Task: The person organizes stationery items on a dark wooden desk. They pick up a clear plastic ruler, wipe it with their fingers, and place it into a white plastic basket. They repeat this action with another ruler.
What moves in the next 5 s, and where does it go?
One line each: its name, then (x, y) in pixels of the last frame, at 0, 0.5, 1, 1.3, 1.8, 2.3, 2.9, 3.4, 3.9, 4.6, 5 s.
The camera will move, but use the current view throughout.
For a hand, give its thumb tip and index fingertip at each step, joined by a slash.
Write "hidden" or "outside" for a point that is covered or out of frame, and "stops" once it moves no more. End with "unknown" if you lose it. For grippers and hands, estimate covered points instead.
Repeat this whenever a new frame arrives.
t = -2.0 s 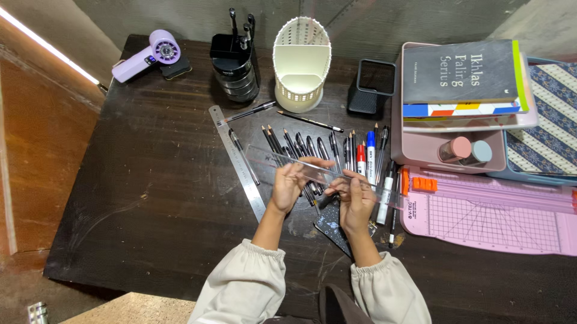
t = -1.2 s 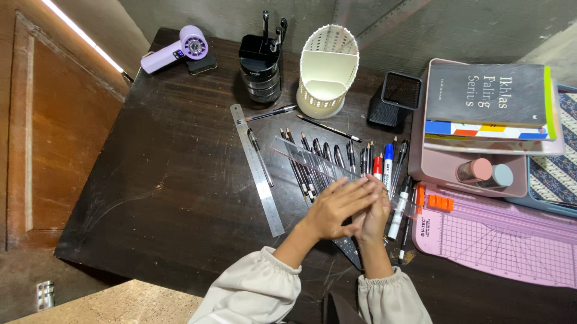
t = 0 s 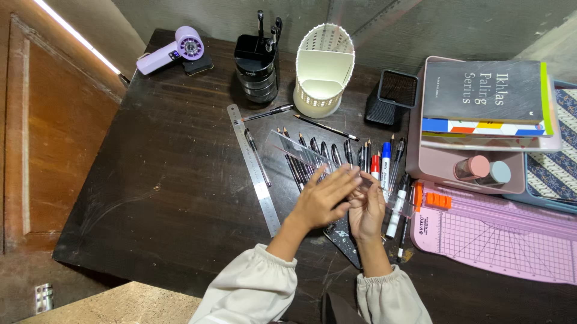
left hand: (351, 202)/(359, 178) (269, 160)/(252, 136) (346, 191)/(347, 162) (286, 156)/(276, 130) (335, 193)/(345, 184) (292, 158)/(286, 135) (348, 193)/(355, 170) (291, 159)/(285, 135) (337, 186)/(343, 161) (350, 197)/(351, 169) (343, 188)/(350, 165)
right hand: (377, 183)/(363, 174) (375, 183)/(361, 174) (375, 183)/(360, 174) (375, 183)/(359, 174) (361, 192)/(367, 179) (363, 190)/(367, 186) (363, 188)/(366, 181) stops

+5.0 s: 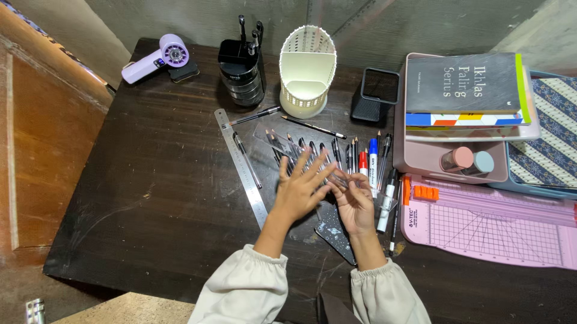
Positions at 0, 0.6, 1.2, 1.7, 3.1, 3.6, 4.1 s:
clear plastic ruler: (326, 168) (329, 168) (325, 171) (323, 173) (340, 172) (324, 171) (328, 170)
left hand: (331, 186)/(336, 163) (297, 171)/(282, 144) (310, 175)/(310, 152) (248, 156)/(226, 136) (284, 176)/(257, 153) (317, 178)/(323, 158) (245, 157)/(216, 140)
right hand: (351, 183)/(353, 176) (354, 183)/(357, 174) (359, 183)/(348, 183) (358, 181)/(349, 183) (352, 199)/(351, 186) (343, 193)/(350, 181) (348, 187)/(358, 178)

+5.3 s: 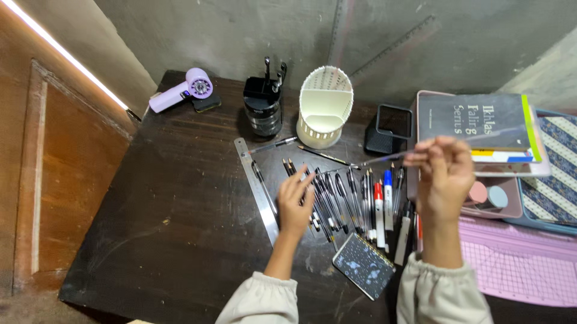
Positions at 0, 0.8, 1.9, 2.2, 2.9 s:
clear plastic ruler: (431, 151) (363, 26) (336, 49) stops
left hand: (313, 187)/(313, 175) (326, 173)/(315, 150) (307, 170)/(309, 149) (265, 175)/(266, 156) (264, 192)/(238, 174)
right hand: (435, 147)/(437, 140) (366, 27)/(362, 21) (306, 188)/(304, 171) (284, 233)/(287, 223) (270, 252)/(282, 242)

